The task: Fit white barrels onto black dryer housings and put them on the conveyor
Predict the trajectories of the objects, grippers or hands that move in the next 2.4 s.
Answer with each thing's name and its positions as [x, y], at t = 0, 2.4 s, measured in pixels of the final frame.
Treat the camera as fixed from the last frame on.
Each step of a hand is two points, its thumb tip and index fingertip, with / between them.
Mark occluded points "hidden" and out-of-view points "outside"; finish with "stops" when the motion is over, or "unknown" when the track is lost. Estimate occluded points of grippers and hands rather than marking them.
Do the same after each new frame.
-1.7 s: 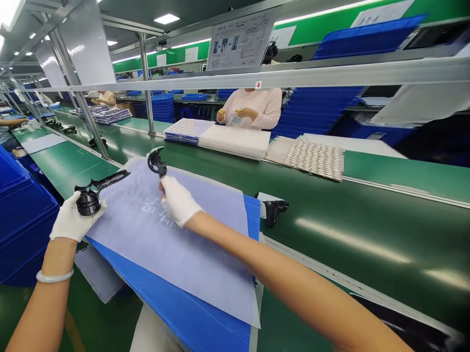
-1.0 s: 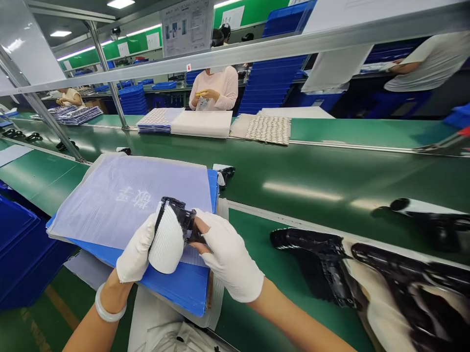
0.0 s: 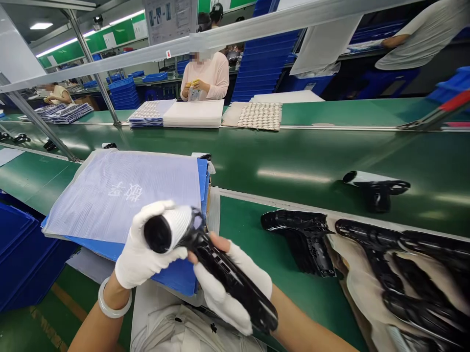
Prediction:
black and white dryer housing half: [184, 240] [207, 240]
black and white dryer housing half: [189, 231] [203, 263]
left hand: [187, 254]/[165, 209] [265, 273]/[217, 208]
right hand: [199, 231]/[189, 266] [223, 233]/[235, 248]

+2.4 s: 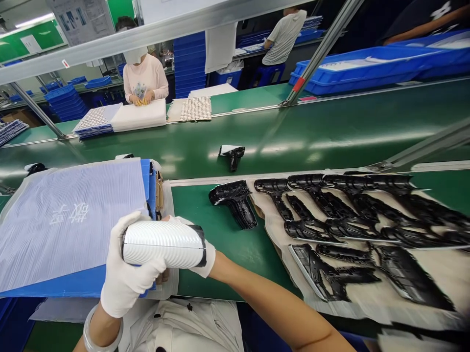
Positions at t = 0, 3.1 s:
black and white dryer housing half: [163, 233] [212, 147]
black and white dryer housing half: [163, 254] [212, 144]
translucent white foam sheet: [70, 223] [90, 224]
left hand: [178, 246]/[144, 204] [71, 229]/[70, 225]
right hand: [162, 223]/[176, 232] [203, 134]/[204, 131]

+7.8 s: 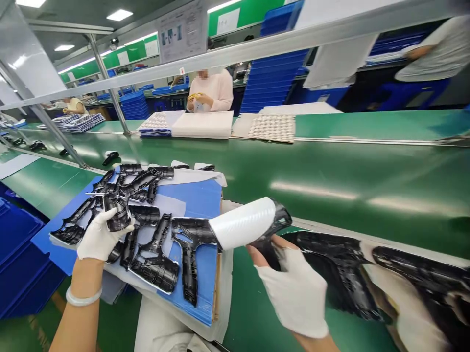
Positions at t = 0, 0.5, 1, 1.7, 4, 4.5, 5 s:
black and white dryer housing half: [117, 213] [162, 223] [173, 256] [222, 264] [280, 302] [281, 311] [259, 317]
black and white dryer housing half: [251, 225] [172, 251] [190, 251] [224, 254] [276, 321] [269, 318] [243, 314]
left hand: [120, 209]/[119, 197] [154, 234]/[164, 227] [169, 297]/[180, 219] [198, 280]/[185, 226] outside/[227, 246] [257, 336]/[223, 241] [199, 240]/[207, 249]
right hand: [253, 242]/[262, 234] [204, 249]/[196, 227] [195, 262]/[205, 264] [250, 283]/[217, 308] [245, 239]/[236, 243] [268, 249]/[265, 246] [231, 244]/[229, 237]

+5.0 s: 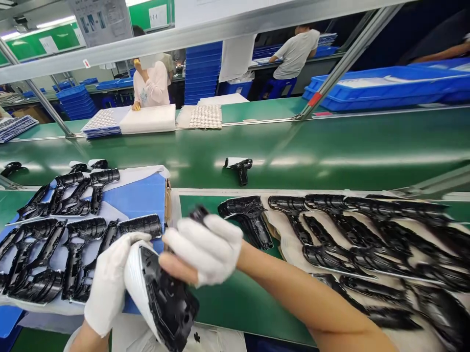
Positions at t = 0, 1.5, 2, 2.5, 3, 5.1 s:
black and white dryer housing half: [163, 291] [176, 172] stops
black and white dryer housing half: [151, 295] [176, 170] stops
black and white dryer housing half: hidden [12, 236] [72, 234] [128, 235] [144, 272] [185, 259]
black and white dryer housing half: [103, 180] [116, 178] [179, 214] [138, 254] [156, 271] [186, 284]
left hand: [130, 237]/[146, 241] [9, 230]/outside [63, 231]/[78, 223] [111, 241]/[139, 227] [179, 307]/[160, 247] [192, 293]/[158, 236]
right hand: [165, 230]/[164, 223] [138, 188]/[132, 189] [183, 224]/[188, 214] [164, 246]/[153, 225] [153, 269]/[165, 296] unknown

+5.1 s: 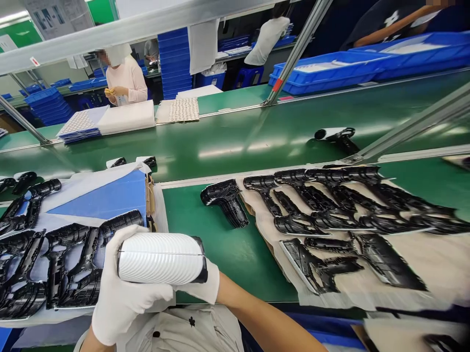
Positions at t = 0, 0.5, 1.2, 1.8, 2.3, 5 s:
black and white dryer housing half: [162, 245] [164, 246] [162, 246] [166, 250] [162, 253] [144, 162]
black and white dryer housing half: [162, 267] [162, 267] [160, 267] [162, 266] [153, 262] [141, 159]
left hand: [170, 274]/[135, 228] [158, 258]/[137, 230] [161, 264]/[137, 226] [174, 285]/[140, 224] [160, 262]/[134, 221] unknown

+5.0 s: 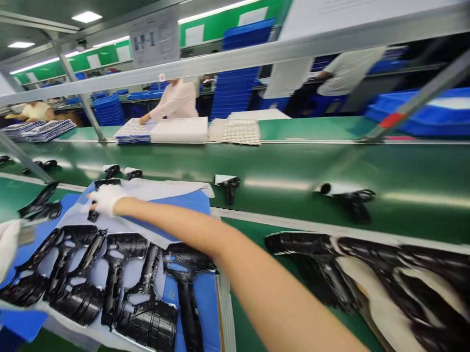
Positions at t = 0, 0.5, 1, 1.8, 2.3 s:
black and white dryer housing half: [38, 203] [17, 256] [133, 272] [188, 331] [234, 323]
black and white dryer housing half: [103, 193] [120, 194] [182, 286] [209, 334] [233, 306]
right hand: [97, 205]/[101, 203] [141, 208]/[132, 209] [207, 286]/[206, 268] [209, 338]/outside outside

